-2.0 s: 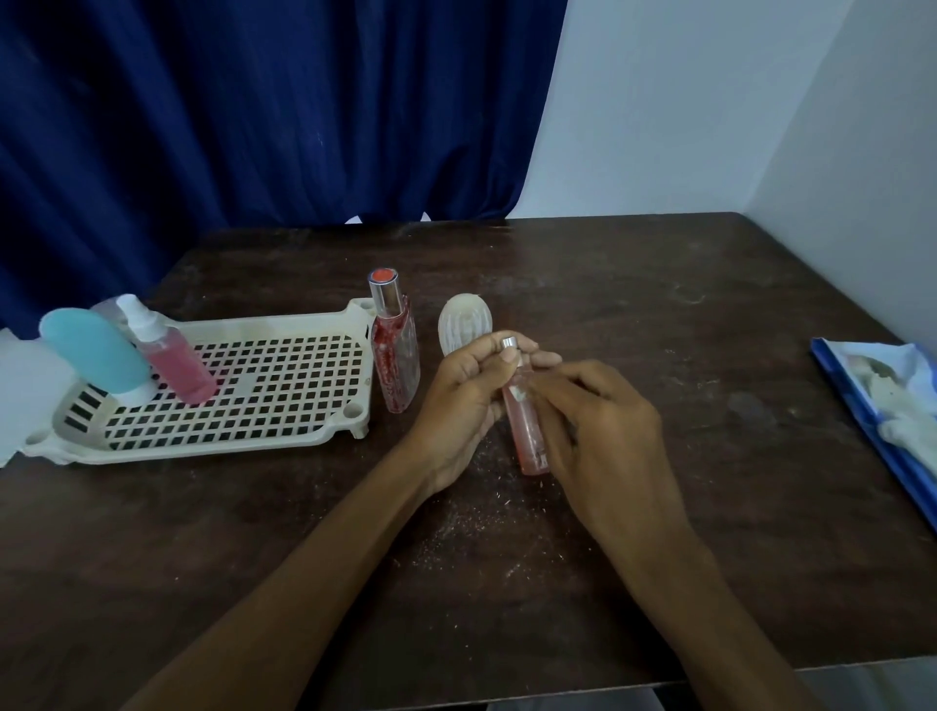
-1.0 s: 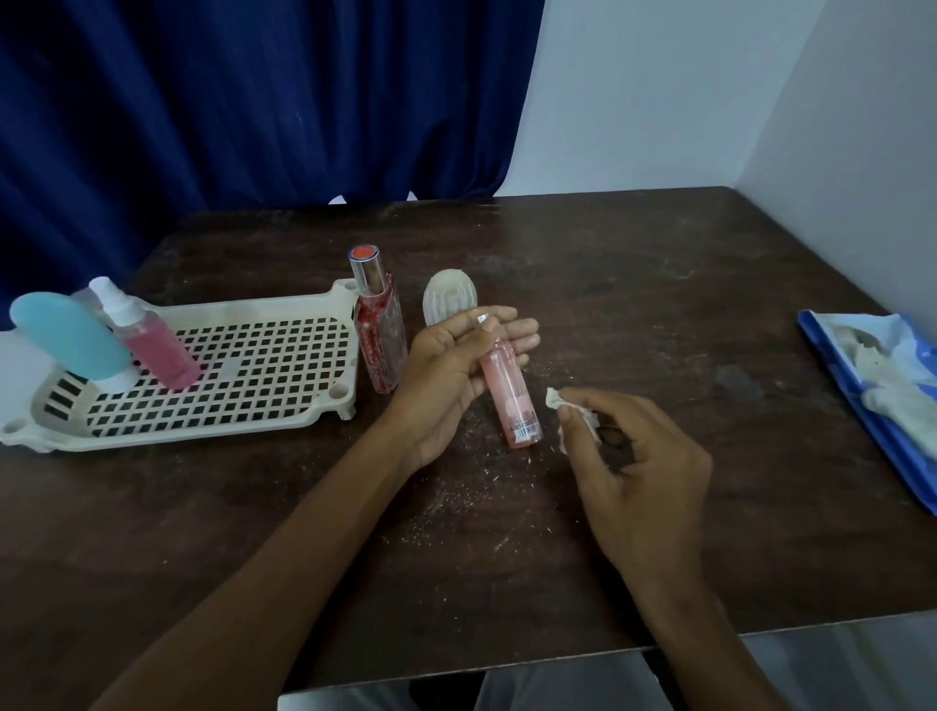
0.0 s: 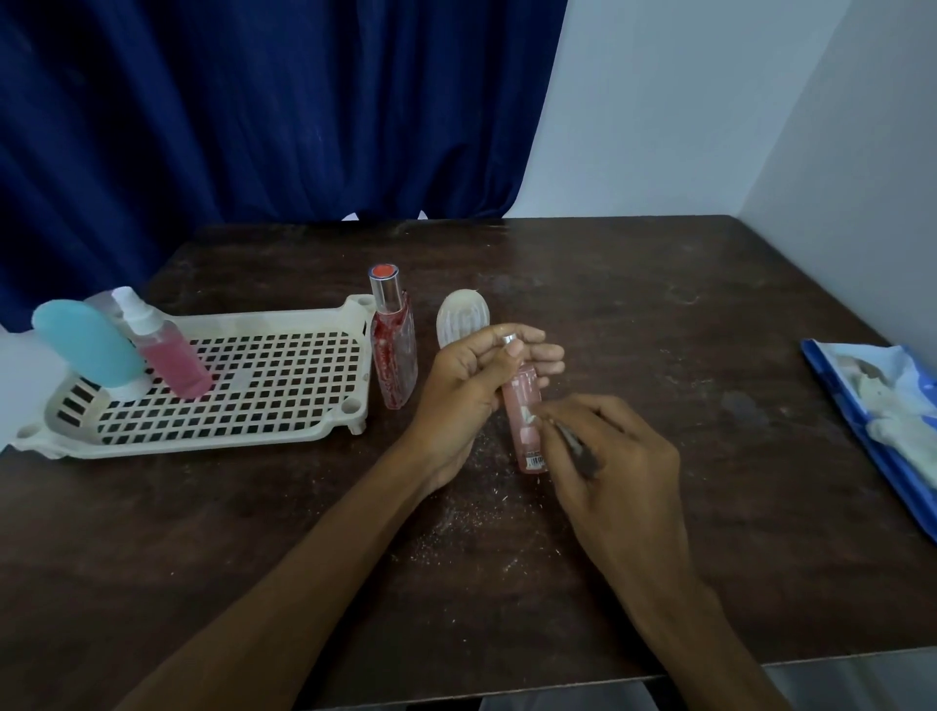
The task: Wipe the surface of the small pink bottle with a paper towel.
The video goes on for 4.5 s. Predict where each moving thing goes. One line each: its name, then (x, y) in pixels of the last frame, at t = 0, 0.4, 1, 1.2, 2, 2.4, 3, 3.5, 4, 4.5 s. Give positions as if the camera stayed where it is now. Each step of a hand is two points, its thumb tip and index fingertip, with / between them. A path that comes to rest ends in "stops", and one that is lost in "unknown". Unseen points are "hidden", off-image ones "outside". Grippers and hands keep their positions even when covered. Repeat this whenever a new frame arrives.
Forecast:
crumpled white paper towel: (531, 419) (526, 405) (546, 381) (525, 385) (548, 383) (535, 448) (567, 447) (529, 445) (532, 444) (548, 462)
left hand: (519, 345)/(544, 337) (522, 343)/(545, 336) (527, 346)/(550, 338) (526, 346)/(550, 335) (531, 348)/(551, 339) (526, 345)/(540, 338) (532, 355)/(535, 345) (538, 359)/(535, 348) stops
right hand: (551, 419)/(544, 405) (547, 403)/(539, 389) (565, 388)/(553, 368) (546, 384)/(536, 367) (571, 387)/(564, 368) (557, 452)/(552, 434) (575, 450)/(563, 432) (547, 459)/(542, 443) (551, 464)/(548, 444) (564, 478)/(557, 460)

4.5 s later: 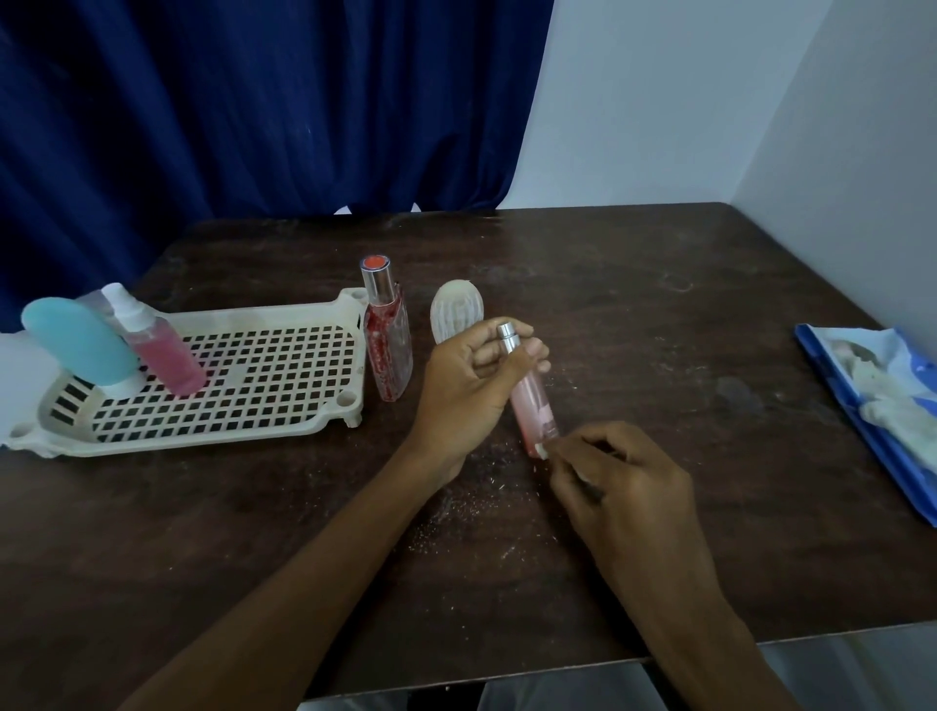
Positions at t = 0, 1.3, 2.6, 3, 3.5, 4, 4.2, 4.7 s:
crumpled white paper towel: (543, 450) (568, 437) (525, 421) (568, 422) (533, 400) (522, 397) (552, 404) (550, 375)
right hand: (559, 466)/(553, 447) (574, 446)/(567, 424) (541, 442)/(540, 427) (565, 425)/(555, 405) (554, 411)/(546, 394) (545, 410)/(537, 391) (569, 411)/(559, 394) (561, 383)/(549, 369)

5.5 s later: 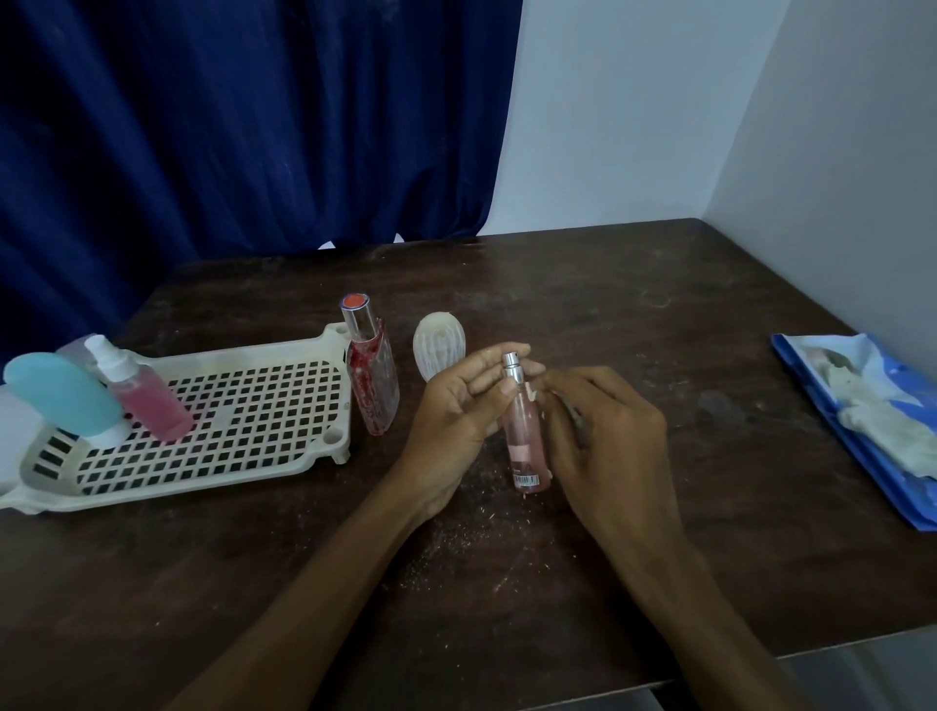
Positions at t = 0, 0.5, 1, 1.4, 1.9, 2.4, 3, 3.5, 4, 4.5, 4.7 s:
small pink bottle with silver nozzle: (523, 428) (523, 431) (511, 429) (511, 431) (510, 432) (510, 434) (509, 434) (503, 437) stops
crumpled white paper towel: (536, 394) (558, 421) (525, 480) (512, 464) (511, 444) (529, 423) (519, 392) (512, 450) (522, 411) (521, 413) (519, 429)
left hand: (512, 382)/(526, 350) (505, 381)/(523, 344) (510, 377)/(511, 355) (509, 378)/(512, 357) (506, 380)/(521, 356) (505, 378)/(523, 353) (505, 378)/(524, 352) (509, 372)/(524, 362) (504, 371)/(521, 362) stops
right hand: (555, 399)/(543, 379) (571, 421)/(558, 408) (539, 489)/(527, 473) (536, 471)/(524, 462) (535, 451)/(525, 442) (543, 423)/(532, 410) (536, 396)/(523, 378) (532, 460)/(519, 438) (537, 406)/(521, 387) (538, 410)/(522, 399) (531, 431)/(521, 411)

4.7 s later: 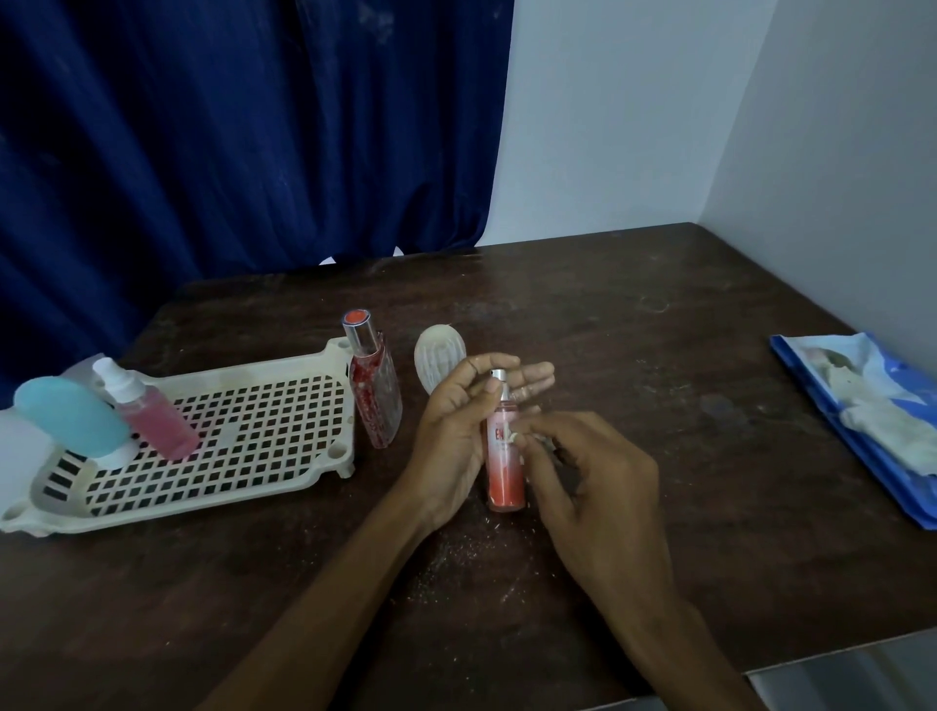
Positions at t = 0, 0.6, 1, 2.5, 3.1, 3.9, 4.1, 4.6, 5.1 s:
small pink bottle with silver nozzle: (504, 447) (501, 448) (505, 445) (511, 448) (504, 452) (509, 455) (497, 447) (507, 451) (301, 424)
crumpled white paper towel: (521, 438) (521, 473) (505, 484) (539, 437) (529, 488) (525, 439) (511, 472) (545, 471) (530, 494)
left hand: (499, 377)/(523, 362) (499, 378)/(519, 371) (505, 378)/(524, 375) (498, 382)/(531, 371) (497, 377)/(517, 380) (499, 377)/(514, 380) (489, 374)/(506, 379) (502, 373)/(522, 379) (292, 337)/(295, 320)
right hand: (533, 440)/(522, 420) (535, 475)/(522, 461) (527, 487)/(511, 474) (557, 433)/(544, 416) (547, 491)/(531, 481) (537, 435)/(521, 421) (532, 474)/(516, 465) (544, 454)/(538, 438) (532, 474)/(526, 466)

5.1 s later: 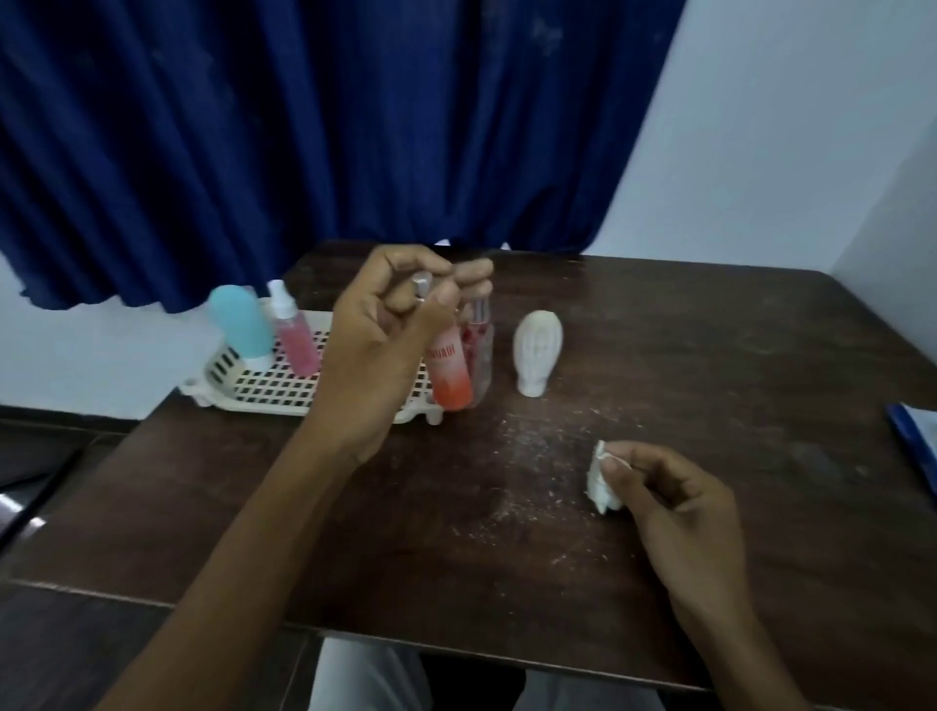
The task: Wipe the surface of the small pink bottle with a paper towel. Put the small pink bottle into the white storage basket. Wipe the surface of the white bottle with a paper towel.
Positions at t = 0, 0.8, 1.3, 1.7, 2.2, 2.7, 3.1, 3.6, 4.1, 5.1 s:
small pink bottle with silver nozzle: (444, 352) (364, 349) (354, 343) (340, 337) stops
crumpled white paper towel: (603, 478) (598, 486) (597, 488) (597, 488) (600, 488) (606, 484) (617, 479) (620, 478) (629, 464) (636, 462)
white ribbed bottle: (537, 352) (537, 352) (537, 352) (537, 352) (537, 352) (537, 352) (537, 352) (562, 337) (588, 409) (591, 425)
left hand: (451, 283)/(453, 272) (373, 310)/(372, 288) (362, 329)/(345, 321) (348, 326)/(332, 319) (350, 324)/(327, 310) (366, 301)/(346, 276) (561, 334)/(571, 297) (565, 328)/(561, 308) (595, 361)/(597, 353) (578, 361)/(633, 378)
right hand: (609, 462)/(605, 452) (592, 468)/(592, 466) (592, 469)/(590, 467) (595, 472)/(593, 467) (595, 474)/(596, 464) (603, 471)/(606, 462) (618, 462)/(620, 447) (624, 462)/(625, 449) (636, 454)/(637, 439) (645, 449)/(644, 435)

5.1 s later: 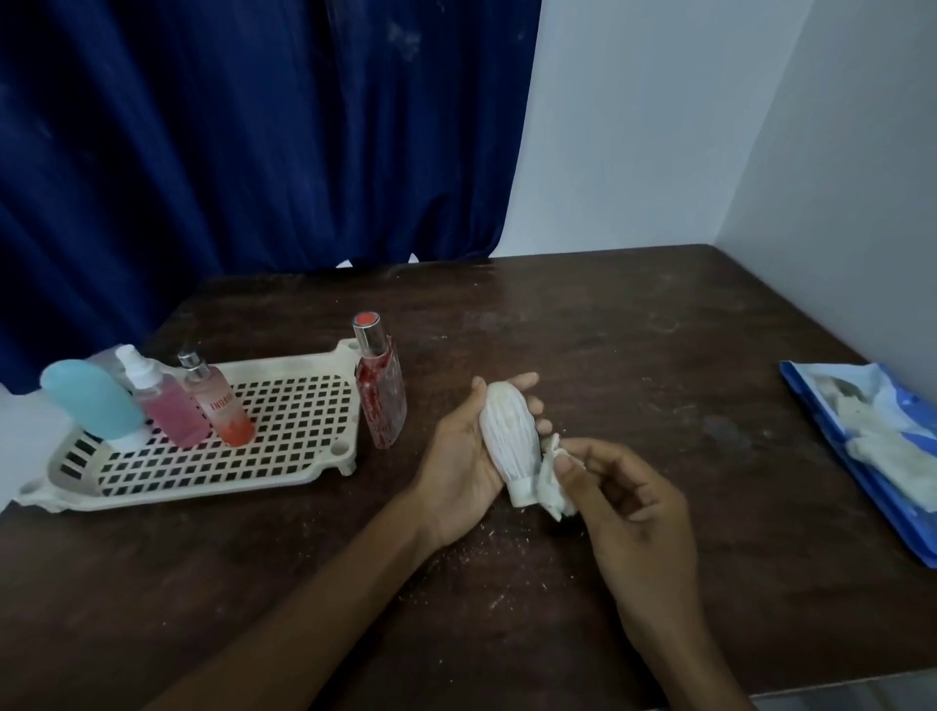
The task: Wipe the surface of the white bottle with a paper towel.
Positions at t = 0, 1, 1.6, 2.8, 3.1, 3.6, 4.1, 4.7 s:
crumpled white paper towel: (555, 478) (524, 488) (535, 473) (516, 454) (505, 464) (515, 459) (523, 455) (498, 463)
left hand: (485, 378)/(543, 384) (484, 369)/(525, 367) stops
right hand: (562, 463)/(558, 448) (517, 485)/(515, 473) (524, 464)/(524, 455) (522, 460)/(521, 455) (520, 470)/(517, 462) (529, 466)/(525, 454) (536, 472)/(529, 452) (515, 480)/(506, 461)

